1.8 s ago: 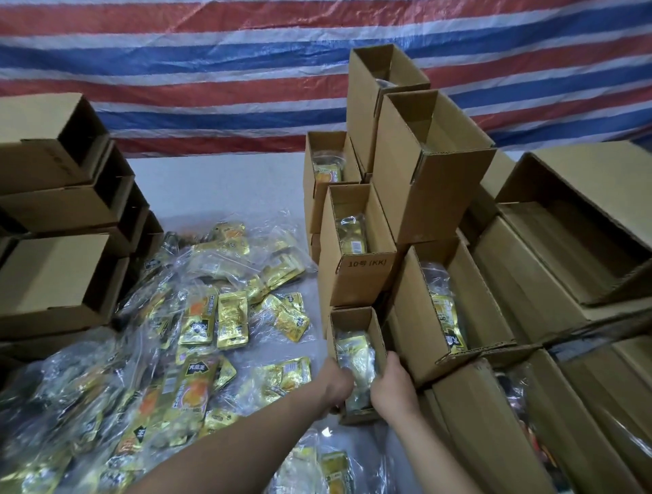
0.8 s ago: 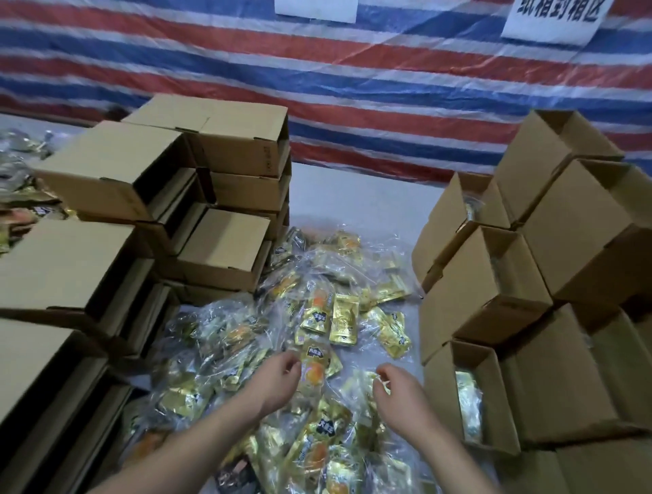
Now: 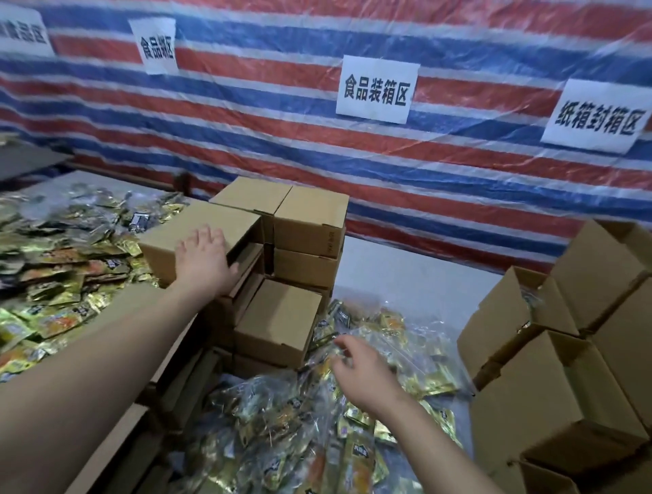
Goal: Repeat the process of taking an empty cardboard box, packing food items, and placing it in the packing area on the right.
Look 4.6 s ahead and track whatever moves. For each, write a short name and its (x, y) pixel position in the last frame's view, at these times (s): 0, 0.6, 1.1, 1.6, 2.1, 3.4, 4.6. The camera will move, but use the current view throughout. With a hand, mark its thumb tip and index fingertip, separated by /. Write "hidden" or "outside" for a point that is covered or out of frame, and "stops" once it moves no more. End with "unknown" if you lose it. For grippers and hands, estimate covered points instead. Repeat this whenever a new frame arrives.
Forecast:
small open cardboard box: (199, 239) (284, 275) outside outside outside outside outside
bag of black snack packets: outside outside outside outside outside (468, 454) outside
left hand: (236, 263)/(215, 231) (267, 234)/(283, 223) (390, 469)/(406, 474) outside outside (444, 474)/(435, 419) outside
right hand: (330, 351)/(331, 332) (356, 262)/(369, 223) outside outside outside (441, 416)/(422, 406) outside

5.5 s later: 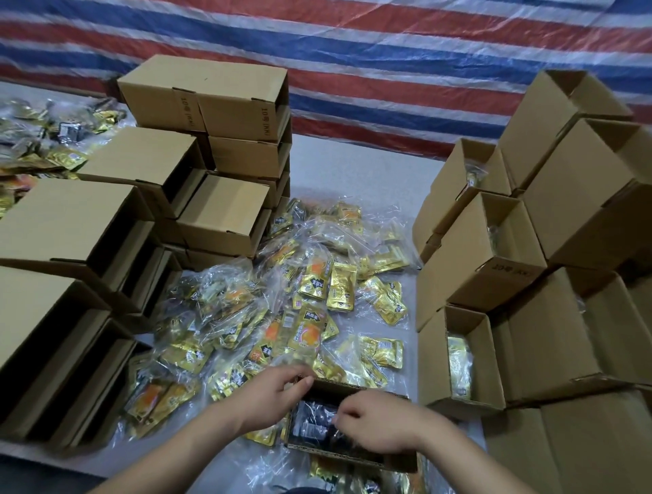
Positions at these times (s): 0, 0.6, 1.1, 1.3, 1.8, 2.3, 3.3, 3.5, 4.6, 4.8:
bag of gold-orange snack packets: (307, 332) (307, 332) (307, 332) (311, 322) (339, 269) (394, 270) (328, 416) (314, 423) (341, 432) (338, 432)
left hand: (311, 377)/(318, 378) (310, 346)/(316, 354) (317, 334)/(286, 314) (318, 330)/(295, 340) (356, 285)/(312, 266) (379, 262)/(387, 243) (313, 372)/(322, 381) (316, 372)/(320, 385) (312, 377)/(321, 386) (312, 377)/(319, 390)
right hand: (330, 411)/(344, 431) (357, 353)/(371, 378) (382, 346)/(390, 376) (384, 345)/(394, 372) (351, 282)/(364, 283) (377, 258)/(382, 252) (336, 444)/(337, 402) (327, 420)/(331, 404) (347, 405)/(344, 368) (360, 400)/(351, 398)

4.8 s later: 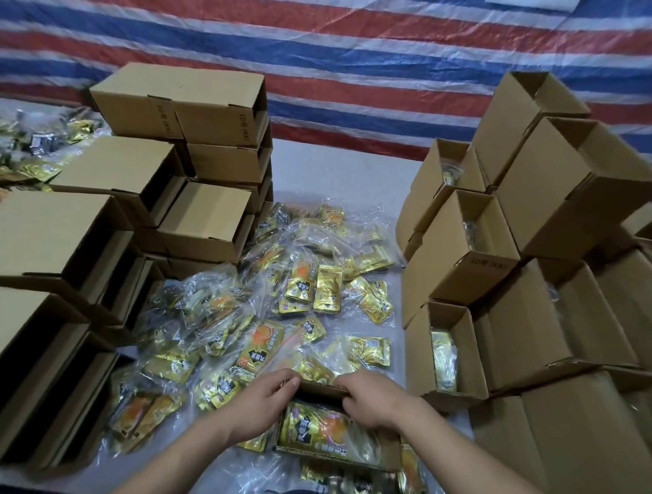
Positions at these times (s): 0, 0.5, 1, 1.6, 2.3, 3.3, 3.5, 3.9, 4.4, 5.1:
small open cardboard box: (339, 425) (360, 376) (450, 336) (467, 328) (467, 328) (496, 325) stops
small open cardboard box: (221, 107) (221, 107) (221, 107) (221, 107) (221, 107) (221, 107) (221, 107) (218, 101) (284, 89) (324, 359)
bag of gold-orange snack packets: (326, 430) (357, 372) (455, 330) (478, 321) (482, 321) stops
left hand: (299, 377)/(306, 390) (309, 305)/(305, 296) (447, 313)/(433, 311) (476, 305)/(458, 306) (490, 302)/(462, 303) (263, 199)/(266, 205) (246, 123)/(235, 120) (261, 108)/(240, 88) (260, 57)/(280, 55) (302, 316)/(305, 320)
right hand: (347, 397)/(339, 396) (389, 355)/(385, 361) (495, 336)/(489, 342) (519, 321)/(521, 318) (511, 316)/(532, 301) (305, 219)/(317, 199) (293, 178)/(309, 154) (308, 156)/(322, 136) (322, 81)/(341, 49) (339, 329)/(346, 326)

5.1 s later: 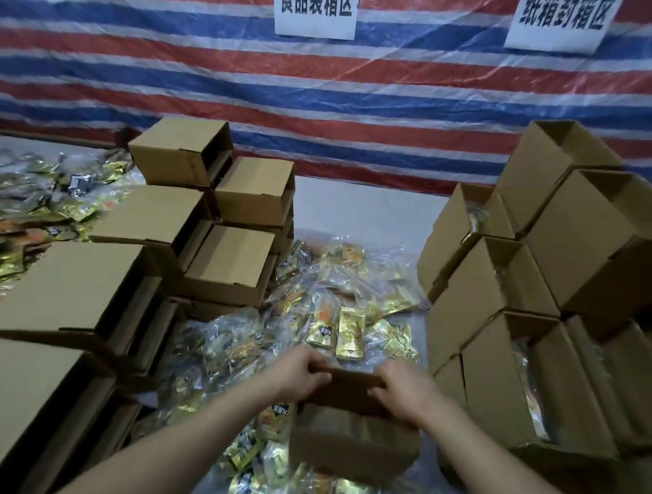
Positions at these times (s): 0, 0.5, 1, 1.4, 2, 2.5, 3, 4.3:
small open cardboard box: (354, 423) (351, 443) (357, 450) (357, 450) (357, 450) (357, 450) (360, 450) (366, 454)
clear bag of gold snack packets: (232, 341) (232, 341) (232, 341) (250, 342) (377, 323) (440, 352) (373, 437) (336, 448)
left hand: (330, 374)/(332, 378) (315, 360)/(317, 364) (267, 368)/(249, 325) (264, 378)/(252, 347) (377, 308)/(385, 297) (362, 353)/(357, 327) (328, 393)/(327, 406) (339, 392)/(325, 419)
right hand: (367, 387)/(375, 384) (355, 409)/(372, 398) (349, 394)/(358, 376) (358, 364)/(370, 388) (348, 297)/(335, 298) (418, 310)/(410, 296) (338, 419)/(337, 359) (334, 464)/(335, 436)

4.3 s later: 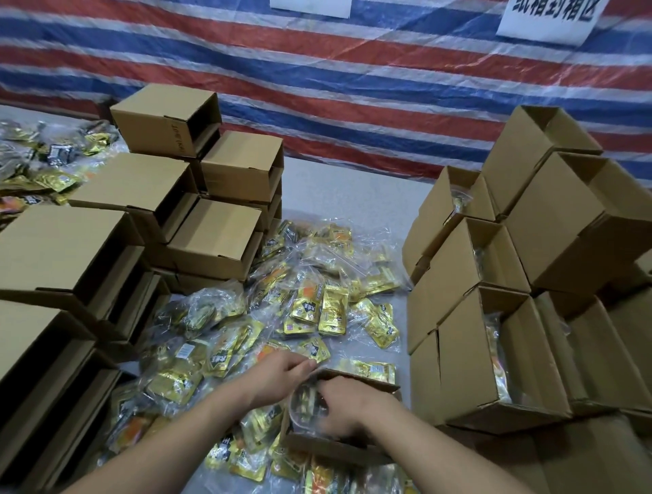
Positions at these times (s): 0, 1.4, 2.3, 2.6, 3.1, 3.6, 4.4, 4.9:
clear bag of gold snack packets: (311, 405) (324, 417) (343, 415) stops
clear bag of gold snack packets: (209, 309) (209, 309) (209, 309) (209, 309) (218, 296) (211, 295) (220, 302) (220, 304)
left hand: (318, 359)/(303, 384) (321, 368)/(318, 386) (255, 310)/(257, 312) (219, 329)/(198, 292) (204, 326)/(202, 310) (202, 316)/(211, 309) (221, 330)/(195, 303) (198, 326)/(197, 319)
right hand: (310, 425)/(313, 401) (340, 421)/(346, 425) (346, 347)/(357, 373) (340, 324)/(342, 349) (337, 317)/(341, 340) (334, 315)/(338, 340) (323, 323)/(325, 347) (316, 323)/(321, 344)

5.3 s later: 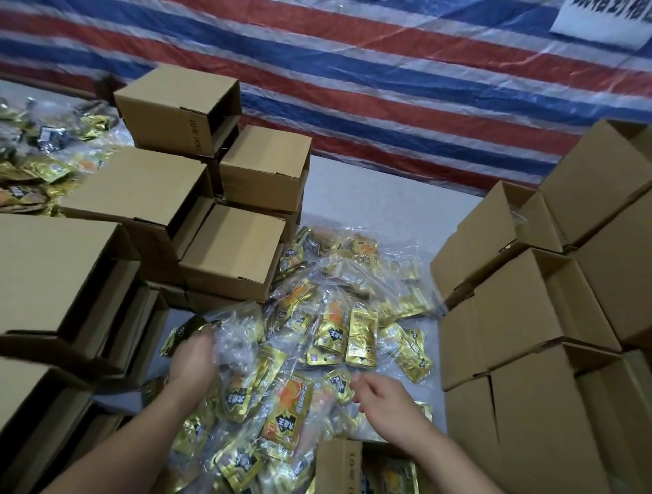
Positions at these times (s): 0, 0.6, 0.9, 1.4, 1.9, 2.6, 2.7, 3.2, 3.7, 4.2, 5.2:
clear bag of gold snack packets: (236, 334) (238, 331) (233, 331) (234, 326) (242, 323) (245, 322) (246, 320) (340, 262) (452, 277) (468, 424) (362, 489)
left hand: (207, 354)/(209, 348) (232, 379)/(230, 348) (234, 361)/(214, 338) (198, 338)/(189, 351) (260, 325)/(253, 315) (254, 337)/(250, 321) (248, 331)/(253, 320) (320, 258)/(327, 250) (466, 239)/(457, 246) (371, 447)/(371, 439) (364, 437)/(367, 446)
right hand: (353, 373)/(359, 400) (348, 383)/(348, 406) (348, 383)/(344, 401) (322, 366)/(323, 386) (336, 365)/(337, 385) (349, 368)/(356, 389) (352, 367)/(354, 387) (339, 291)/(358, 252) (426, 278)/(434, 242) outside/(460, 382) (382, 491)/outside

